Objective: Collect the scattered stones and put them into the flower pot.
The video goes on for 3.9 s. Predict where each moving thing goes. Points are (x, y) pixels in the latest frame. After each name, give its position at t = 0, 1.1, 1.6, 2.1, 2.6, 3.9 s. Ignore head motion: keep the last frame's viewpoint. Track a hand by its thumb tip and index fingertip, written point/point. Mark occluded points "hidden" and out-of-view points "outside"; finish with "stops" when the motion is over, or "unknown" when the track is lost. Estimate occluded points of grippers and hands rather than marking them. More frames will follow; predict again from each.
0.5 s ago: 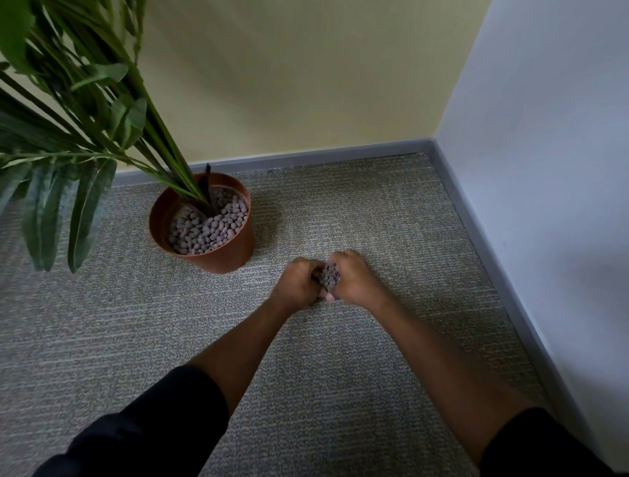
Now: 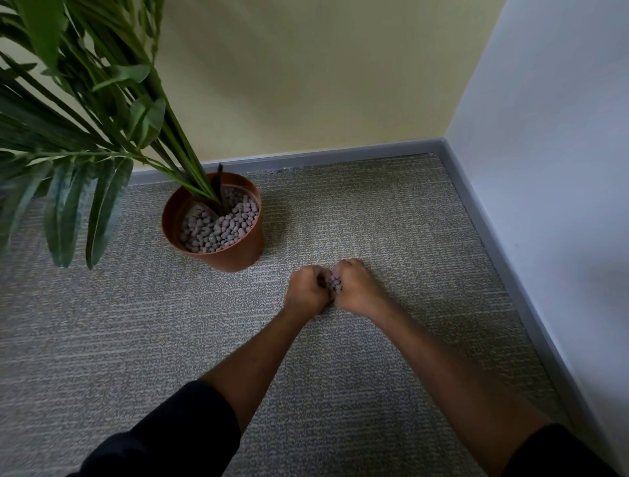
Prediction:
handful of small grey-brown stones: (333, 284) (311, 253) (226, 211) hidden hidden hidden
left hand: (324, 293)/(331, 287) (306, 267)/(305, 254) (221, 225)/(222, 215) (209, 229)/(206, 214) (287, 287)/(293, 279) (266, 295)/(273, 291)
right hand: (338, 297)/(337, 282) (315, 270)/(311, 249) (231, 227)/(224, 212) (255, 205)/(236, 199) (331, 266)/(326, 259) (264, 232)/(256, 217)

